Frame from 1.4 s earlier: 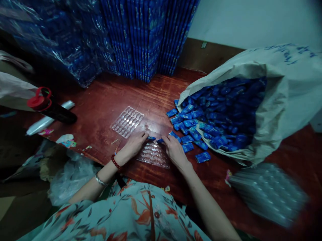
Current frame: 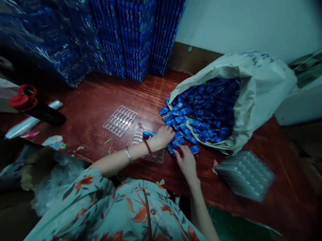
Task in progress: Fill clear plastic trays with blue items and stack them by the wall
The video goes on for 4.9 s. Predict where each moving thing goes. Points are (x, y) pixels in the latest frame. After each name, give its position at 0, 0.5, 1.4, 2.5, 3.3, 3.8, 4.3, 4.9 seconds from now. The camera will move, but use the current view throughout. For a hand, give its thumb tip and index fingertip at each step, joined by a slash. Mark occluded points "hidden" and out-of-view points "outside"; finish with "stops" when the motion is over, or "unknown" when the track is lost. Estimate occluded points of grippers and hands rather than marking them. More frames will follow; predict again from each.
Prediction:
small blue packet: hidden (173, 142) (145, 134) stops
small blue packet: (172, 150) (182, 152) (151, 133) stops
small blue packet: hidden hidden hidden (169, 120) (139, 137) (144, 137) stops
small blue packet: hidden hidden hidden (173, 131) (154, 138) stops
left hand: (169, 136)/(171, 135) (166, 146)/(173, 140) (141, 138)/(146, 135) (164, 127)/(165, 124) (138, 139)/(137, 136) (144, 142)/(149, 141) (167, 130)/(165, 125) (160, 119)/(161, 116)
right hand: (175, 149)/(174, 145) (180, 153)/(182, 149) (152, 137)/(147, 137) (172, 128)/(172, 124) (157, 142)/(153, 138) (152, 142)/(148, 137) (183, 131)/(182, 125) (182, 135)/(184, 128)

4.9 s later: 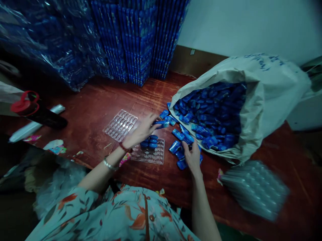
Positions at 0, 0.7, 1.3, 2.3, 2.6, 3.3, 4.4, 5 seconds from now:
small blue packet: (159, 123) (144, 148) (143, 147) (138, 152) (138, 153) (143, 145) stops
small blue packet: (188, 139) (153, 149) (152, 149) (160, 156) (151, 155) (152, 147) stops
small blue packet: hidden hidden hidden hidden hidden hidden (132, 156) (136, 169)
small blue packet: hidden hidden hidden (177, 135) (177, 135) (178, 134) (155, 161) (156, 167)
left hand: (160, 125)/(161, 123) (137, 152)/(144, 147) (141, 152)/(149, 146) (137, 156)/(139, 149) (135, 157)/(142, 153) (149, 164)/(158, 159) (130, 153)/(129, 149) (130, 168)/(138, 161)
right hand: (184, 142)/(186, 135) (158, 153)/(153, 149) (160, 154)/(156, 144) (166, 159)/(164, 154) (157, 159)/(149, 155) (178, 142)/(178, 137) (159, 157)/(160, 152) (157, 169)/(160, 163)

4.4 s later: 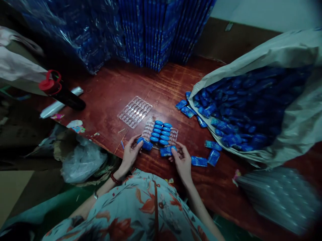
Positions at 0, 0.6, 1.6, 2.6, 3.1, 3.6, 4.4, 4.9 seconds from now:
small blue packet: (145, 143) (148, 156) (146, 144) hidden hidden (154, 141) stops
small blue packet: (168, 151) (167, 157) (168, 151) (163, 145) stops
small blue packet: hidden hidden hidden hidden hidden (186, 114) (154, 111) (142, 122)
small blue packet: hidden hidden hidden hidden hidden (199, 118) (190, 129) (184, 133)
left hand: (143, 141)/(142, 136) (142, 154)/(150, 149) (140, 147)/(143, 143) (156, 139)/(156, 124) (164, 124)/(167, 116) (180, 117)/(187, 113) (152, 113)/(153, 112) (140, 119)/(139, 118)
right hand: (172, 148)/(174, 143) (169, 159)/(172, 154) (171, 154)/(171, 150) (164, 144)/(172, 130) (185, 138)/(182, 132) (190, 125)/(187, 122) (194, 130)/(192, 133) (189, 132)/(190, 129)

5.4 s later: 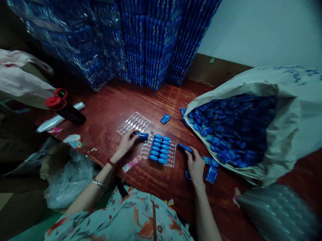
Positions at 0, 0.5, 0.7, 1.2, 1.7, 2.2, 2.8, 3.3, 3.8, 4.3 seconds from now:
small blue packet: (142, 136) (151, 136) stops
small blue packet: (185, 148) (175, 144) stops
small blue packet: (165, 119) (165, 119) (165, 119) (165, 119) (168, 117) (138, 124) (148, 138) (149, 138) hidden hidden
small blue packet: hidden hidden (209, 160) (209, 160) (209, 160) (190, 149) (184, 154) (180, 151) (177, 148) (173, 146)
left hand: (140, 134)/(140, 131) (146, 137)/(149, 137) (148, 137)/(152, 137) (150, 136)/(151, 137) (170, 120)/(171, 116) (143, 123)/(140, 120) (145, 140)/(149, 137) (146, 141)/(151, 139) (147, 141)/(153, 140) (143, 142)/(151, 138)
right hand: (188, 150)/(188, 146) (177, 145)/(176, 142) (179, 144)/(175, 144) (175, 142)/(171, 141) (219, 168)/(215, 166) (194, 154)/(195, 148) (186, 158)/(188, 154) (175, 151)/(171, 150) (174, 147)/(171, 148) (202, 165)/(197, 159)

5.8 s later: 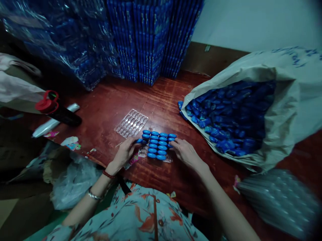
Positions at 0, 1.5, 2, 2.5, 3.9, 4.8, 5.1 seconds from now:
small blue packet: hidden hidden hidden hidden hidden (162, 109) (132, 138)
small blue packet: hidden hidden hidden hidden hidden (198, 141) (182, 162)
left hand: (136, 143)/(140, 140) (175, 102)/(178, 100) (195, 102)/(194, 103) (181, 114)/(187, 113) (170, 114)/(169, 112) (158, 108)/(159, 110) (130, 137)/(131, 133)
right hand: (172, 147)/(169, 147) (259, 82)/(252, 85) (245, 94)/(241, 97) (234, 107)/(233, 108) (189, 136)/(192, 124) (194, 142)/(199, 134) (185, 160)/(187, 153)

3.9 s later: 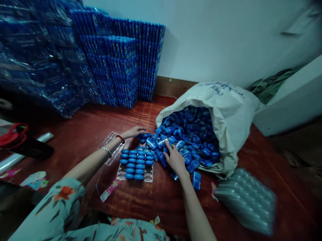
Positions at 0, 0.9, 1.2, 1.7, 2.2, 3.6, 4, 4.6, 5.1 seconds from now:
small blue packet: hidden (137, 130) (107, 161) (117, 168) hidden (119, 164) stops
small blue packet: hidden (171, 155) (160, 178) (155, 181) (150, 171) (147, 170) stops
small blue packet: hidden hidden (134, 139) (134, 139) (134, 139) (118, 137) (108, 169) (114, 169) (119, 168)
small blue packet: hidden hidden hidden hidden hidden (167, 163) (152, 174) (145, 177) (147, 176)
left hand: (146, 133)/(147, 131) (135, 129)/(136, 131) (106, 161)/(108, 157) (115, 171)/(120, 166) (121, 169)/(123, 172) (120, 140)/(121, 134) (108, 171)/(107, 167) (119, 173)/(124, 172) (130, 143)/(132, 141)
right hand: (165, 151)/(165, 139) (168, 156)/(172, 148) (161, 176)/(165, 169) (154, 186)/(157, 177) (152, 173)/(152, 169) (166, 168)/(165, 157) (153, 177)/(151, 170) (147, 179)/(142, 176) (154, 155)/(153, 151)

